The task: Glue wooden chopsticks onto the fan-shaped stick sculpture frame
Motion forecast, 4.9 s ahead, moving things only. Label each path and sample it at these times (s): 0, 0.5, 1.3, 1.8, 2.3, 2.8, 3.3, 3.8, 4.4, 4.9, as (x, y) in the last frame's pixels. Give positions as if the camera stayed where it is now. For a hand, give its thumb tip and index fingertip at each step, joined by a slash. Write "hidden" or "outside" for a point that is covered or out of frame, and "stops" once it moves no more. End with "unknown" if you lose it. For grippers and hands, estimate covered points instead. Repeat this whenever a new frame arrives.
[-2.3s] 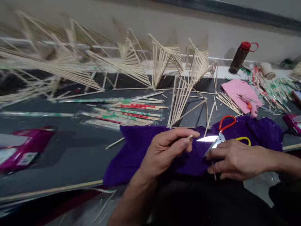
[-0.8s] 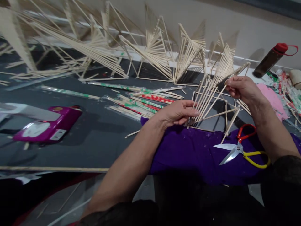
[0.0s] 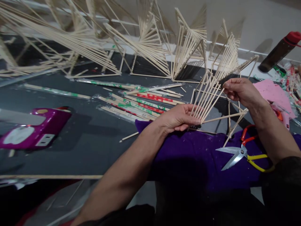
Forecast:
left hand: (203, 125)/(203, 113) (205, 125)/(202, 115) (204, 126)/(202, 115) (204, 125)/(202, 115) (205, 107)/(201, 103) (214, 109)/(208, 109) stops
right hand: (220, 85)/(226, 89) (220, 84)/(224, 88) (220, 87)/(219, 87) (220, 87)/(219, 87) (219, 88)/(217, 88) (218, 87)/(216, 87) (218, 87)/(216, 88) (233, 80)/(231, 81) (275, 118)/(282, 123) unknown

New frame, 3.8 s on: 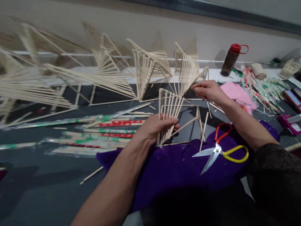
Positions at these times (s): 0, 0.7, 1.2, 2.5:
pink hot glue gun: (245, 107) (246, 107) hidden (209, 93)
right hand: (194, 90)/(192, 91) (245, 112)/(250, 115) unknown

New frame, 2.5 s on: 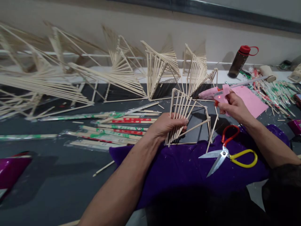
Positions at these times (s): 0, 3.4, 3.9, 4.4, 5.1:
pink hot glue gun: (217, 94) hidden hidden hidden (262, 108)

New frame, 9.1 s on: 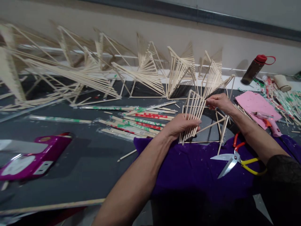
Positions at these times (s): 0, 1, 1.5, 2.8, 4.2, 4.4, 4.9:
left hand: (203, 124)/(198, 125) (200, 132)/(199, 126) (203, 131)/(202, 126) stops

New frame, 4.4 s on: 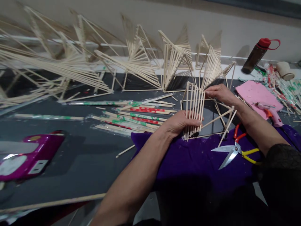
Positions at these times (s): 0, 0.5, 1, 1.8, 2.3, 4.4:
pink hot glue gun: (270, 110) (270, 110) (270, 110) (270, 110) (270, 110) (277, 108)
right hand: (204, 94)/(204, 96) (204, 93)/(203, 96) (204, 94)/(204, 96) (205, 94)/(204, 96) (204, 92)/(206, 98) (280, 113)/(282, 118)

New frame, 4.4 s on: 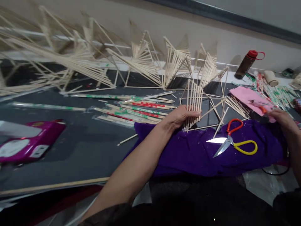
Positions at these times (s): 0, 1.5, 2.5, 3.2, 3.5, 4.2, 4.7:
pink hot glue gun: (264, 108) (229, 128) (226, 126) (227, 126) (226, 128) (225, 132) (214, 144)
right hand: (266, 112)/(268, 117) (232, 139)/(237, 143) (231, 136)/(224, 123) (231, 136)/(224, 126) unknown

